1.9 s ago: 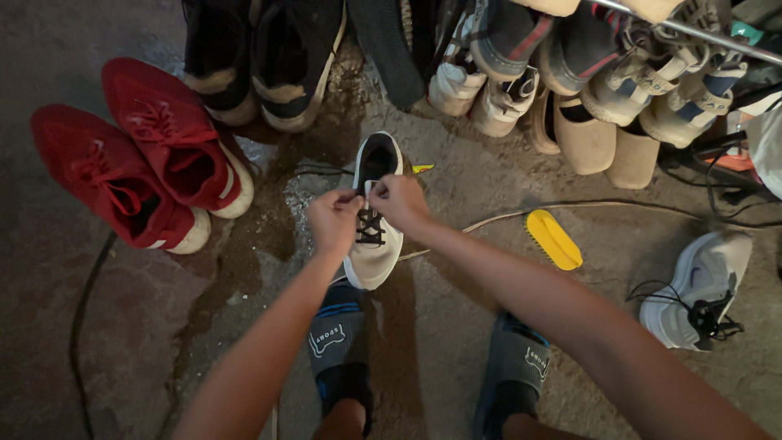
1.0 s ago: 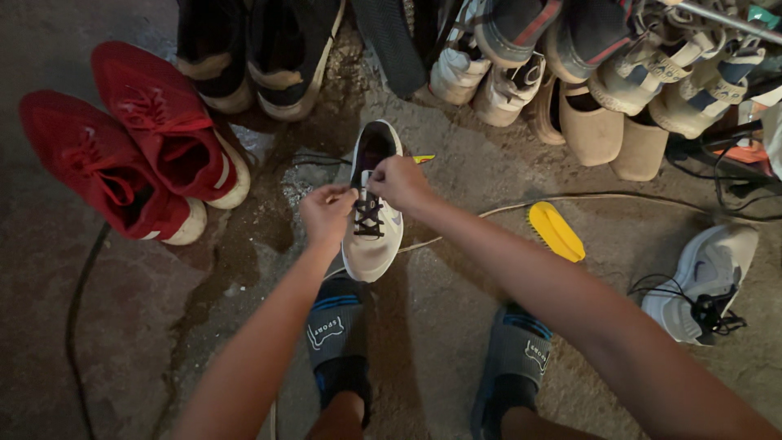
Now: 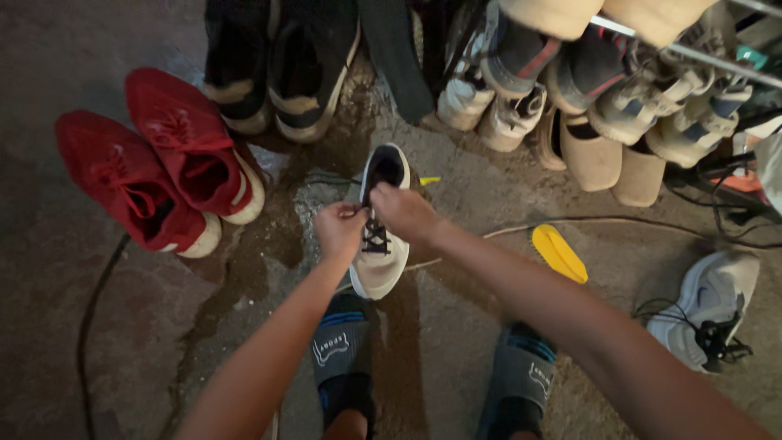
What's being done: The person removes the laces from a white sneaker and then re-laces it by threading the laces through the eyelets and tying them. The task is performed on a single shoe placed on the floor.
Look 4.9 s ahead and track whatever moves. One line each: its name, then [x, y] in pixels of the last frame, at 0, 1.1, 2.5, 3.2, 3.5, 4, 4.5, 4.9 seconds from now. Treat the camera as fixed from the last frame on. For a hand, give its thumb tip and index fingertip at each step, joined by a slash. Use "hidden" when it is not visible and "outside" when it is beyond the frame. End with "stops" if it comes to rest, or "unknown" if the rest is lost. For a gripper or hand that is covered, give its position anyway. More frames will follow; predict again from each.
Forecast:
white sneaker: [381, 224] [382, 229] [385, 224] [388, 222] [386, 223] [388, 224] [398, 209] [404, 212]
black shoelace: [375, 233] [374, 239] [384, 222] [384, 223] [383, 223] [389, 226] [406, 219] [403, 215]
left hand: [366, 210]/[360, 209] [369, 216]/[364, 206] [319, 173]/[322, 141] [367, 204]/[359, 201] [366, 199]/[362, 193] [374, 231]/[370, 220] [369, 190]/[386, 198] [399, 189]/[411, 160]
right hand: [373, 216]/[379, 207] [370, 210]/[373, 204] [389, 196]/[388, 191] [393, 204]/[390, 192] [391, 215]/[390, 191] [395, 208]/[400, 193] [402, 200]/[398, 168] [381, 258]/[367, 260]

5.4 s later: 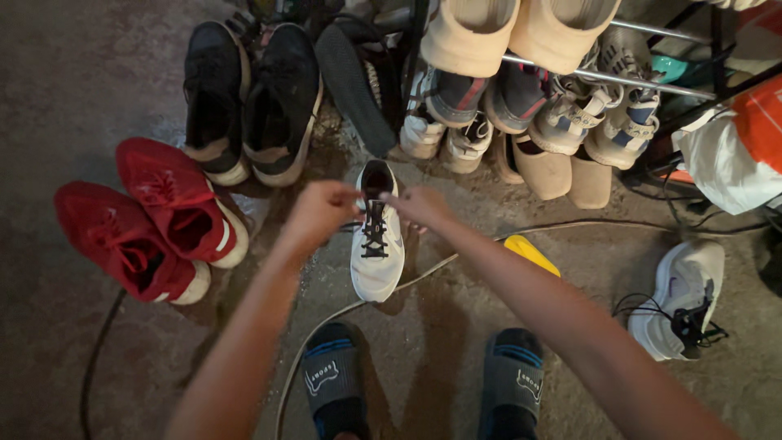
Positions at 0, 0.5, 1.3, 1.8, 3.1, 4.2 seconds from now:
white sneaker: [378, 232] [378, 230] [377, 224] [379, 219] [385, 197] [389, 223]
black shoelace: [374, 227] [375, 233] [374, 232] [376, 229] [396, 225] [388, 234]
left hand: [354, 209]/[361, 193] [369, 211]/[362, 212] [372, 208]/[370, 205] [372, 207]/[370, 204] [398, 228]/[394, 224] [404, 217]/[403, 209]
right hand: [385, 200]/[406, 217] [385, 211]/[386, 213] [390, 206]/[389, 212] [385, 207]/[382, 194] [418, 226]/[418, 219] [418, 212]/[413, 206]

